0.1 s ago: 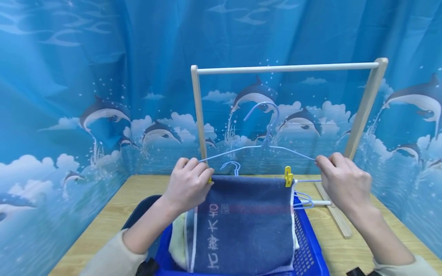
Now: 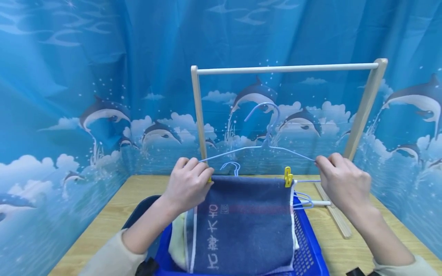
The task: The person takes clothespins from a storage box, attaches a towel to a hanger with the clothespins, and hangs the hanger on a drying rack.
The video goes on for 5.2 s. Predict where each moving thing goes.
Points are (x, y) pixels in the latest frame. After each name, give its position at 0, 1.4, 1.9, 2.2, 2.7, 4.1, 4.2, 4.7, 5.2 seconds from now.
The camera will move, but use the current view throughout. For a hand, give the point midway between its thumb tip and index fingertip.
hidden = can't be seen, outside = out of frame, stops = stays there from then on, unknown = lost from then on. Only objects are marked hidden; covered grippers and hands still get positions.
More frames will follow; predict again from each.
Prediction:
light blue wire hanger: (265, 148) (289, 120) (306, 108) (311, 104) (323, 98) (341, 99) (343, 100) (348, 105) (345, 105)
navy towel with lettering: (244, 225) (254, 214) (262, 198) (266, 194) (278, 186) (311, 169) (311, 168) (321, 166) (313, 164)
yellow clothespin: (211, 182) (223, 154) (239, 137) (244, 132) (258, 124) (287, 122) (289, 122) (299, 121) (293, 120)
yellow clothespin: (288, 176) (313, 169) (326, 160) (329, 156) (341, 150) (360, 146) (360, 146) (362, 151) (355, 151)
left hand: (213, 176) (191, 157) (201, 152) (206, 147) stops
right hand: (318, 162) (346, 148) (363, 143) (368, 139) (384, 135) (405, 138) (405, 140) (401, 149) (394, 151)

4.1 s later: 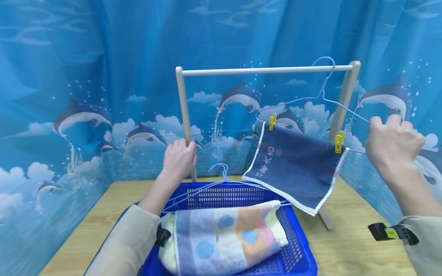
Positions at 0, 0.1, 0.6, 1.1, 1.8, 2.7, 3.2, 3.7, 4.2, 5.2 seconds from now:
light blue wire hanger: (321, 100) (322, 100) (327, 105) (324, 105) (330, 106) stops
navy towel with lettering: (296, 166) (296, 166) (306, 163) (298, 162) (315, 163) stops
yellow clothespin: (272, 122) (274, 122) (283, 121) (277, 120) (286, 125) stops
yellow clothespin: (339, 143) (339, 143) (342, 148) (335, 148) hidden (351, 146) stops
light blue wire hanger: (225, 182) (225, 182) (225, 182) (225, 182) (225, 182) (225, 182) (225, 182) (225, 182) (226, 181) (231, 170)
left hand: (193, 148) (193, 148) (193, 148) (193, 148) (192, 149) (182, 164) (177, 194) (161, 218) (160, 234) (162, 236)
right hand: (378, 134) (377, 136) (374, 145) (369, 147) (339, 134) (282, 178) (274, 192) (276, 193) (279, 194) (282, 186)

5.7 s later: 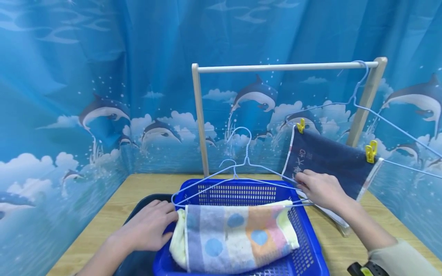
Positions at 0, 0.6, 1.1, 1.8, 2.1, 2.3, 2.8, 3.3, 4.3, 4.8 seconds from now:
light blue wire hanger: (247, 166) (258, 162) (268, 157) (281, 151) (282, 146) (284, 140) (291, 121) (290, 122) (289, 125) (286, 127)
pastel towel with blue dots: (237, 235) (237, 235) (237, 235) (237, 235) (237, 235) (237, 235) (254, 210) (253, 203) stops
left hand: (174, 230) (175, 228) (176, 227) (177, 226) (177, 226) (177, 226) (177, 228) (177, 226) (157, 198) (159, 198)
right hand: (298, 186) (305, 184) (316, 178) (324, 173) (327, 168) (330, 162) (343, 155) (342, 158) (340, 162) (338, 165)

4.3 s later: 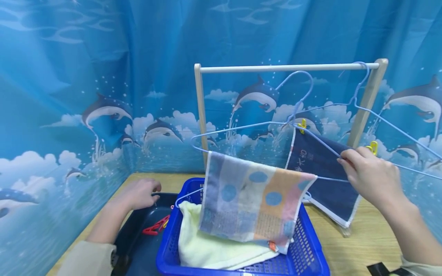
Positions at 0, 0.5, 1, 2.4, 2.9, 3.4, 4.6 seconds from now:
left hand: (159, 197) (161, 197) (164, 202) (174, 213) (172, 215) (173, 216) (168, 205)
right hand: (341, 162) (339, 165) (338, 167) (335, 170) stops

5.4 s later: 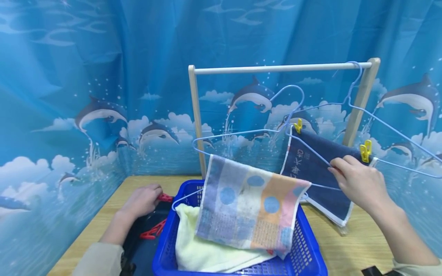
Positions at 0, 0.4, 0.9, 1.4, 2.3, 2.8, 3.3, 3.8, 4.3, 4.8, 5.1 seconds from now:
light blue wire hanger: (282, 133) (282, 133) (280, 134) (277, 132) (274, 131) (272, 131) (270, 132) (269, 132) (269, 131) (262, 133) (256, 140)
red clothespin: (165, 198) (165, 195) (163, 183) (169, 179) (186, 171) (194, 166) (202, 159) (209, 156) (212, 152) (213, 155) (212, 157)
left hand: (158, 200) (159, 198) (160, 183) (166, 181) (181, 174) (193, 167) (201, 161) (211, 157) (216, 155) (215, 157) (214, 159)
right hand: (330, 170) (330, 170) (329, 169) (327, 165) (324, 163) (324, 163) (322, 163) (321, 163) (321, 160) (318, 156) (318, 156)

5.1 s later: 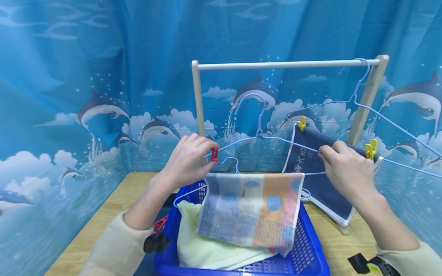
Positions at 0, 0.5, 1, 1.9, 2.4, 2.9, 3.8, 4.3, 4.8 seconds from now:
light blue wire hanger: (259, 138) (266, 130) (267, 129) (269, 130) (268, 132) (265, 134) (266, 129) (264, 134) (269, 135)
red clothespin: (214, 155) (215, 157) (210, 157) (209, 162) (210, 164) stops
left hand: (217, 157) (217, 159) (211, 159) (210, 163) (210, 163) (211, 163) (212, 161) (209, 166) (174, 176)

